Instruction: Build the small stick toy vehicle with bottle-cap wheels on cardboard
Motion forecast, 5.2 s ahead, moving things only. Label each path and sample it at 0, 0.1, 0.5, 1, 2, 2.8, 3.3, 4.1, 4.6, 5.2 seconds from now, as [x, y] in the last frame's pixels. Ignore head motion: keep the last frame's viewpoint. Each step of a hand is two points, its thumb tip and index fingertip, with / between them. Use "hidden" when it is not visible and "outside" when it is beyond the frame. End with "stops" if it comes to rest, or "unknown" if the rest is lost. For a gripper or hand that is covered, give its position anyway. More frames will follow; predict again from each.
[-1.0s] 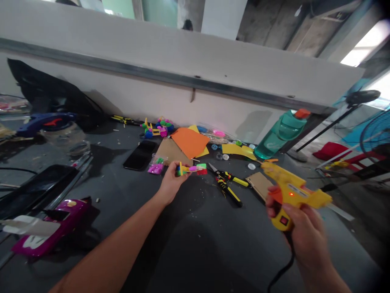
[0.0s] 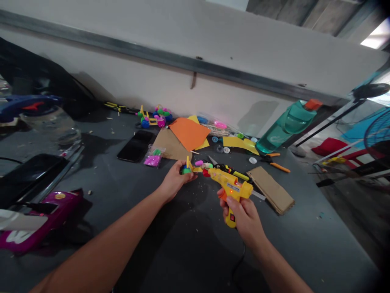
right hand: [225, 196]/[219, 194] [224, 196]/[218, 194] [224, 195]/[218, 197] [224, 196]/[218, 197] [224, 195]/[218, 199] [223, 195]/[217, 199] [223, 196]/[218, 203] [222, 197]/[216, 199] [223, 198]/[216, 199] [225, 198]/[219, 197]

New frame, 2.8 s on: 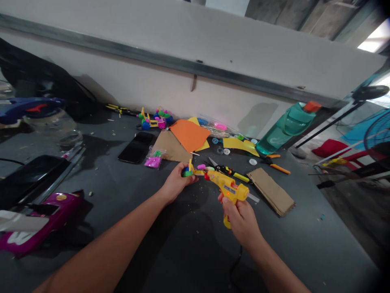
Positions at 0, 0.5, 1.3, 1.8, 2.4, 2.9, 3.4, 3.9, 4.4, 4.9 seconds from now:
stick toy vehicle with bottle-cap wheels: [197, 172] [197, 172] [197, 172] [197, 171] [197, 170] [197, 169] [186, 157] [186, 159] [184, 160] [188, 163]
yellow hot glue gun: [230, 190] [230, 190] [229, 190] [230, 189] [234, 192] [266, 190] [268, 191] [269, 191] [271, 197] [271, 197]
left hand: [197, 178]/[193, 169] [197, 177]/[192, 169] [196, 177]/[192, 169] [196, 177]/[193, 169] [196, 174]/[192, 167] [195, 173]/[191, 167] [186, 163]/[180, 157] [185, 164]/[179, 158] [184, 164]/[178, 158] [186, 165]/[182, 158]
right hand: [224, 197]/[217, 200] [223, 197]/[218, 204] [223, 199]/[217, 201] [223, 199]/[217, 200] [226, 200]/[220, 199] [266, 198]/[248, 193] unknown

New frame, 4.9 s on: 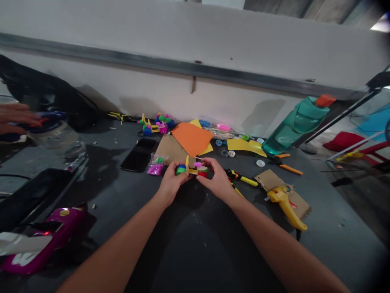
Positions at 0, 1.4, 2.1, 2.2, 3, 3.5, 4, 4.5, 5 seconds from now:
left hand: [190, 172]/[185, 165] [190, 174]/[193, 173] [190, 175]/[194, 176] [190, 175]/[194, 176] [189, 174]/[194, 172] [189, 175]/[193, 176] [189, 174]/[192, 174] [189, 175]/[193, 179] [189, 175]/[192, 172]
right hand: [200, 177]/[201, 161] [197, 174]/[197, 169] [197, 171]/[196, 170] [196, 170]/[196, 170] [197, 172]/[196, 167] [197, 179]/[197, 165] [198, 176]/[199, 167] [196, 172]/[196, 170] [196, 170]/[195, 170]

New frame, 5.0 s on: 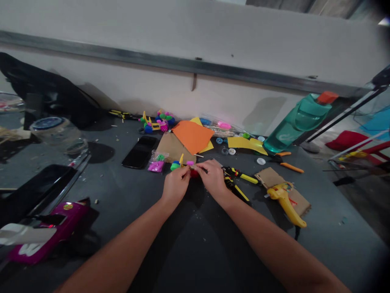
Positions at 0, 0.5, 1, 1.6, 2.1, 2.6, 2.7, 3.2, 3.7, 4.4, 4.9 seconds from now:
stick toy vehicle with bottle-cap wheels: [186, 166] [185, 165] [185, 165] [185, 164] [191, 158] [180, 150] [176, 151] stops
short thin wooden stick: [200, 155] [200, 155] [200, 155] [200, 155] hidden hidden hidden [196, 156] [198, 156] [198, 174] [197, 176]
left hand: [188, 171]/[192, 169] [188, 171]/[192, 168] [188, 171]/[192, 169] [186, 170]/[189, 163] [191, 170]/[190, 176] [192, 175]/[189, 186] [192, 175]/[189, 185] [190, 173]/[188, 182] [192, 172]/[189, 181] [197, 173]/[198, 172] [197, 171]/[195, 174]
right hand: [195, 167]/[194, 167] [195, 165]/[194, 166] [195, 169]/[196, 160] [194, 172]/[196, 167] [198, 168]/[202, 163] [186, 157]/[189, 152] [183, 157]/[186, 151] [195, 160]/[195, 151] [202, 159]/[200, 159] [199, 176]/[197, 179] [198, 178]/[197, 180]

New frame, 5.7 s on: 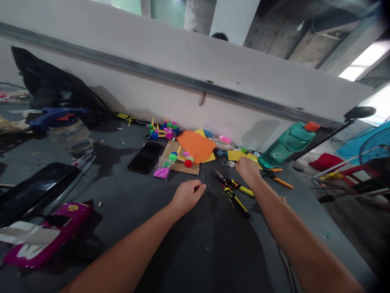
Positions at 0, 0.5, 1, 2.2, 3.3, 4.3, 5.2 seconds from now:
small plastic bag of pink and green beads: [162, 170] [162, 170] [162, 170] [201, 193] stops
left hand: [205, 186]/[201, 195] [202, 184]/[205, 185] [190, 175]/[191, 173] [192, 194]/[199, 195] [192, 193]/[200, 187] [193, 197]/[202, 182] [195, 197]/[202, 180]
right hand: [238, 164]/[239, 165] [220, 177]/[218, 173] [206, 198]/[204, 188] [213, 191]/[209, 190] [203, 198]/[205, 192] [208, 196]/[203, 184] [207, 191]/[204, 193]

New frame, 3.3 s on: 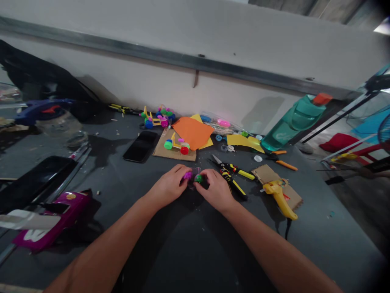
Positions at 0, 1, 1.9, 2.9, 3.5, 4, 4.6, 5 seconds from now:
right hand: [198, 183]/[200, 177] [202, 181]/[196, 170] [200, 177]/[198, 178] [195, 184]/[195, 177] [196, 180]/[200, 175] [199, 178]/[199, 180] [197, 184]/[193, 177] [196, 184]/[196, 176]

